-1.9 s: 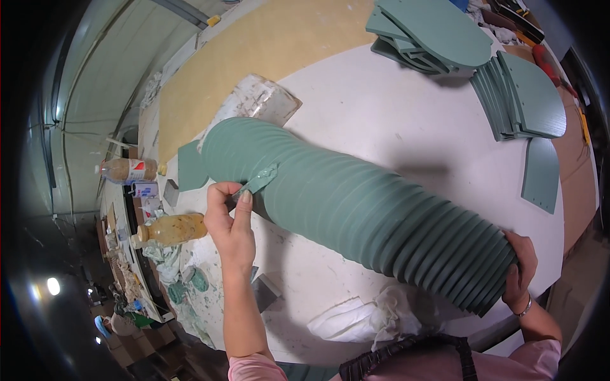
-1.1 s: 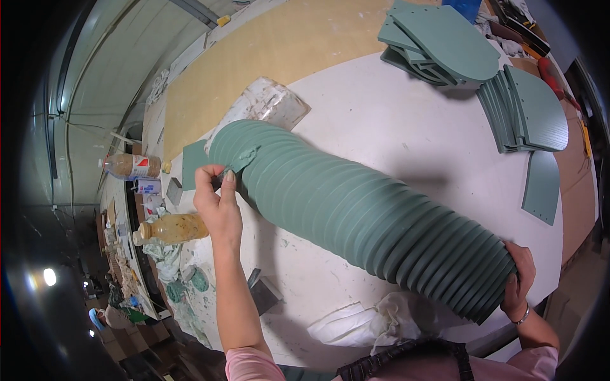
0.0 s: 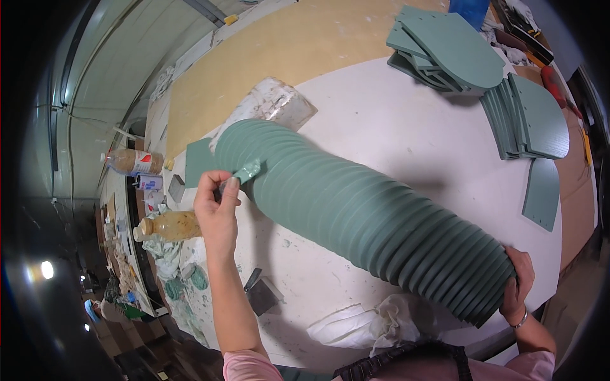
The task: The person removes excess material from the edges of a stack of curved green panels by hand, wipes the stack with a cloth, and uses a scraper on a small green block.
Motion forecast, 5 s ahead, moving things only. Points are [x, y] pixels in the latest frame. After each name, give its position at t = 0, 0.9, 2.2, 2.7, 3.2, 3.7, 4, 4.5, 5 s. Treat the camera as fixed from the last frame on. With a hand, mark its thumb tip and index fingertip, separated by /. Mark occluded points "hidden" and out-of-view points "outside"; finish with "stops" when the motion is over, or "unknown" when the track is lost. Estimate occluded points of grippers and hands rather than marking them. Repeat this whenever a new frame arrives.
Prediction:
narrow scraper with green putty: [242, 175] [245, 162] [244, 150] [244, 150] [243, 163] [242, 189] [241, 190] [241, 189] [251, 206]
left hand: [238, 180]/[231, 174] [231, 164]/[234, 179] [229, 153]/[231, 166] [227, 153]/[228, 167] [228, 167]/[230, 179] [226, 193]/[232, 202] [227, 195]/[235, 203] [228, 197]/[235, 202] [237, 216]/[247, 220]

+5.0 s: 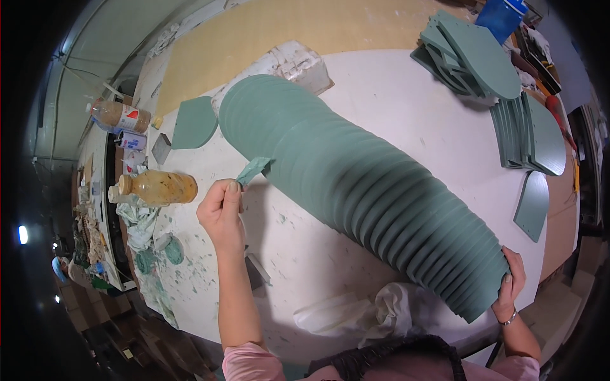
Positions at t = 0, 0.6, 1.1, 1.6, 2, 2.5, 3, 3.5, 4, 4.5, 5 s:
narrow scraper with green putty: [250, 172] [259, 184] [267, 182] [270, 181] [262, 185] [258, 180] [257, 186] [253, 182] [250, 180] [269, 183] [268, 193]
left hand: [233, 181]/[242, 187] [248, 195]/[257, 198] [253, 193]/[265, 194] [257, 193]/[267, 194] [246, 197]/[255, 191] [249, 192]/[249, 185] [245, 194]/[246, 189] [241, 187]/[240, 181] [238, 185]/[238, 179] [254, 187]/[254, 180] [252, 198]/[253, 191]

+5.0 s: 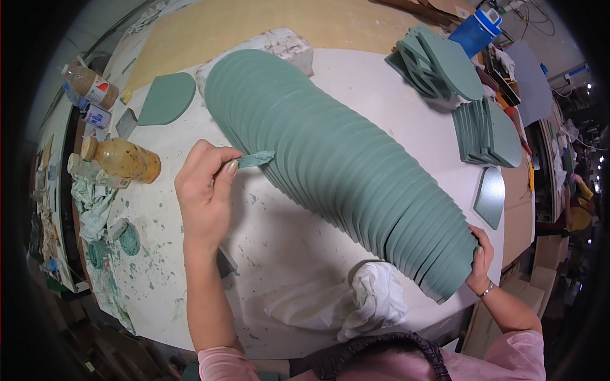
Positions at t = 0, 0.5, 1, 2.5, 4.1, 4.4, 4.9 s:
narrow scraper with green putty: [252, 160] [286, 185] [304, 195] [401, 185] [354, 227] [352, 226] [331, 214]
left hand: [234, 164]/[236, 158] [261, 184]/[262, 179] [263, 187]/[265, 181] [322, 172]/[325, 167] [296, 221]/[295, 217] [299, 219]/[295, 215] [281, 207]/[280, 203]

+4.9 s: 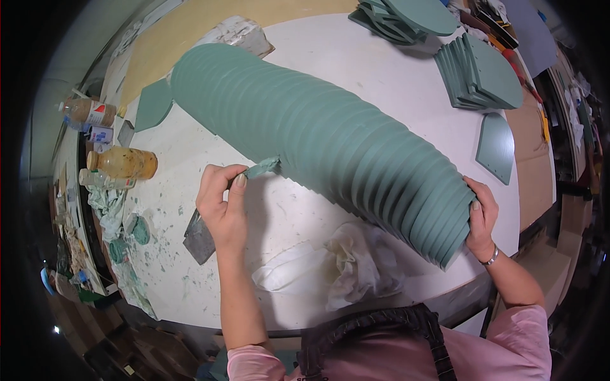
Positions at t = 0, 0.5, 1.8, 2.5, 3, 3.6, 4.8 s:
narrow scraper with green putty: [257, 170] [219, 203] [142, 236] stops
white wiping cloth: [330, 268] [330, 268] [375, 191] [355, 180] [314, 240] [342, 224] [424, 188]
left hand: [241, 175]/[241, 171] [211, 214]/[209, 207] [350, 201]/[387, 179] [320, 182]/[322, 163] [285, 227]/[289, 216] [305, 217]/[309, 196] [412, 200]/[429, 191]
right hand: [472, 202]/[468, 179] [470, 200]/[463, 178] [465, 194]/[462, 177] [452, 202]/[456, 181] [454, 196]/[451, 166] [451, 213]/[437, 169] [444, 242]/[441, 186]

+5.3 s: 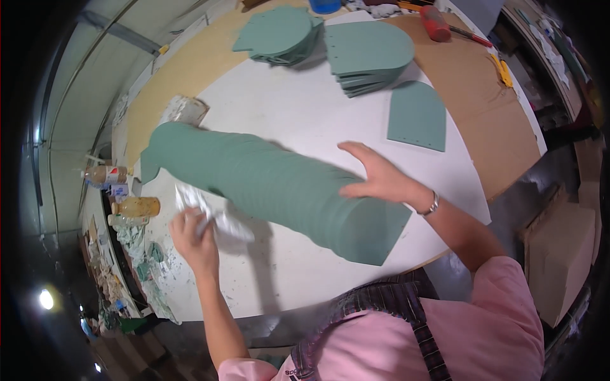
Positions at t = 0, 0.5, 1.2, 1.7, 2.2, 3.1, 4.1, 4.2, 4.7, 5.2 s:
white wiping cloth: [208, 211] [207, 167] [222, 186] [264, 228] [192, 159] [237, 215] [197, 186] [196, 189] [183, 167] [180, 156]
left hand: [213, 220]/[207, 213] [230, 167]/[229, 159] [228, 185]/[225, 179] [246, 216]/[234, 202] [217, 158]/[217, 140] [227, 206]/[217, 195] [199, 191]/[197, 182] [193, 194]/[190, 186] [190, 174]/[185, 167] [192, 153]/[189, 147]
right hand: [341, 197]/[338, 149] [248, 188]/[262, 140] [253, 183]/[266, 139] [252, 182]/[263, 143] [231, 183]/[234, 139] [234, 183]/[247, 144] [236, 179]/[246, 145] [237, 179]/[248, 144] [232, 181]/[245, 144] [232, 182]/[246, 143]

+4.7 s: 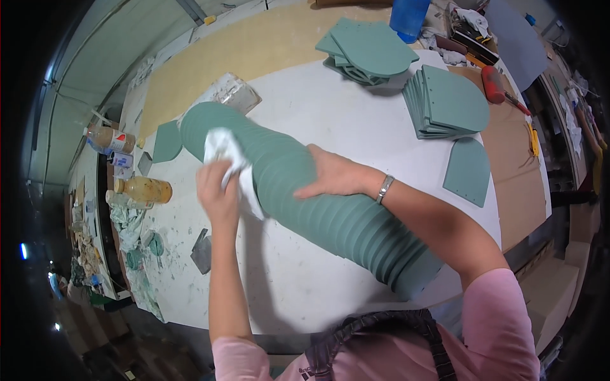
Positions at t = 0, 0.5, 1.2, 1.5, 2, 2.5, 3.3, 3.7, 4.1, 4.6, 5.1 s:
white wiping cloth: [231, 162] [231, 148] [243, 170] [243, 174] [240, 163] [226, 154] [209, 130] [205, 138] [204, 141] [200, 131] [190, 155]
left hand: [236, 172]/[234, 163] [245, 149]/[246, 141] [246, 169]/[244, 161] [248, 184]/[247, 179] [260, 168]/[252, 163] [246, 172]/[239, 156] [233, 130]/[231, 125] [225, 139]/[223, 134] [221, 146]/[220, 144] [225, 128]/[227, 122] [195, 162]/[191, 137]
right hand: [297, 197]/[308, 156] [297, 198]/[309, 154] [301, 196]/[312, 156] [299, 198]/[312, 157] [299, 194]/[308, 160] [301, 190]/[310, 154] [239, 162]/[273, 131] stops

